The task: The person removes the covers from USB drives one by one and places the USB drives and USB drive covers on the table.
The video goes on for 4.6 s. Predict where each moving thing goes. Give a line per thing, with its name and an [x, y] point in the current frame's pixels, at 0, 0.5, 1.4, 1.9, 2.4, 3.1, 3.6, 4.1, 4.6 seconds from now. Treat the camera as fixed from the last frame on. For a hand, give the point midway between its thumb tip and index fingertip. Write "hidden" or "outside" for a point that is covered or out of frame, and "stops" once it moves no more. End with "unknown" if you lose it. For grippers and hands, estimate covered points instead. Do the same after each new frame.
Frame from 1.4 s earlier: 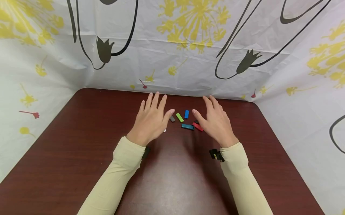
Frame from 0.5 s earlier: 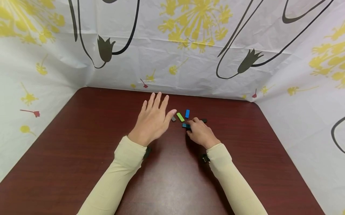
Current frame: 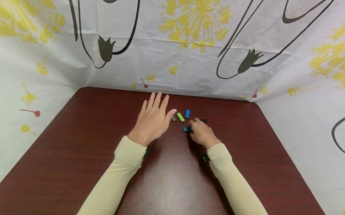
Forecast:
teal USB drive: [190, 130] [193, 131] [193, 116] [191, 118] [191, 118] [193, 114] [195, 115] [203, 126] [203, 142]
teal USB cap: [185, 129] [188, 130] [186, 113] [182, 117] [183, 117] [178, 113] stops
right hand: [192, 130] [195, 132] [194, 116] [191, 118] [188, 119] [192, 116] [195, 117] [208, 132] [209, 146]

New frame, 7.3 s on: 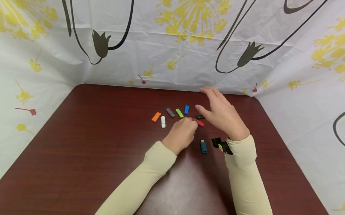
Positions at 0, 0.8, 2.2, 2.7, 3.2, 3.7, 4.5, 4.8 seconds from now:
red USB drive: [201, 124] [201, 124] [201, 124] [196, 122] [196, 123] [201, 120] [196, 110] [191, 110]
red USB cap: [196, 120] [196, 120] [196, 120] [193, 120] [194, 121] [197, 119] [189, 107] [183, 109]
left hand: [198, 131] [202, 143] [172, 99] [165, 96] [166, 97] [167, 97] [179, 103] [185, 110]
right hand: [202, 98] [204, 99] [201, 115] [202, 125] [203, 125] [207, 122] [200, 111] [196, 112]

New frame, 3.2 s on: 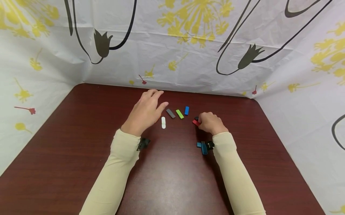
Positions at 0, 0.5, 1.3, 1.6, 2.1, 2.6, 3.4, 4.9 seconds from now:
red USB drive: [198, 124] [202, 121] [199, 111] [195, 112] [194, 111] [194, 111] [194, 111] [204, 112]
red USB cap: [195, 122] [198, 120] [191, 108] [186, 110] [185, 110] [185, 111] [184, 111] [171, 104]
left hand: [168, 98] [168, 98] [181, 104] [187, 111] [188, 112] [189, 112] [189, 112] [176, 105]
right hand: [203, 126] [207, 123] [201, 112] [198, 113] [197, 112] [192, 113] [193, 113] [206, 115]

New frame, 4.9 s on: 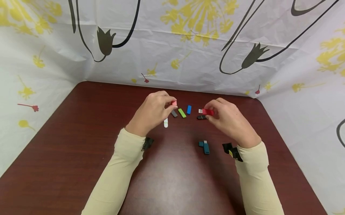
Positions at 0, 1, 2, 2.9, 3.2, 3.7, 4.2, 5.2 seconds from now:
red USB drive: [207, 112] hidden [193, 152] [193, 148] stops
red USB cap: [174, 103] [178, 106] [179, 107] [186, 124] [190, 136] hidden hidden [189, 143]
left hand: [179, 103] [184, 108] [185, 109] [191, 128] [190, 139] [193, 140] [194, 141] [173, 106]
right hand: [209, 115] [201, 141] [195, 151] [211, 120] [215, 118] [217, 118] [218, 117] [204, 108]

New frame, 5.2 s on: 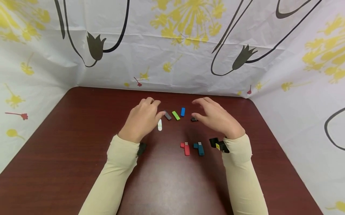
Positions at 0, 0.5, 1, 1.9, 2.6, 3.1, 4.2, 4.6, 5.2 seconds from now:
black USB drive: hidden hidden [198, 119] [199, 124] [198, 113] [189, 112] stops
black USB cap: [193, 119] [193, 119] [193, 120] [195, 123] [190, 110] [181, 111] [176, 110] stops
left hand: [165, 109] [162, 103] [164, 104] [164, 104] [171, 107] [181, 111] stops
right hand: [196, 109] [193, 106] [199, 117] [203, 124] [199, 113] [191, 113] [185, 112] [186, 113] [188, 113]

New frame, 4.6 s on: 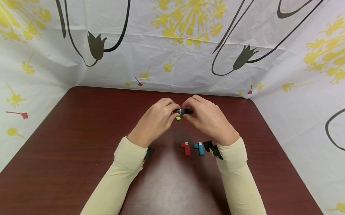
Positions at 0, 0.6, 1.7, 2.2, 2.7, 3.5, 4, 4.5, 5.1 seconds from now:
black USB drive: [188, 111] [188, 111] [174, 138] hidden hidden [173, 150] stops
black USB cap: [177, 111] [176, 111] [169, 106] [169, 106] [168, 106] [167, 117] [167, 139] [170, 144] [169, 145]
left hand: [182, 112] [181, 112] [175, 107] [174, 107] [175, 107] [173, 119] [169, 140] [171, 146] [169, 131]
right hand: [187, 113] [189, 113] [180, 142] [176, 148] [177, 146] [198, 116] stops

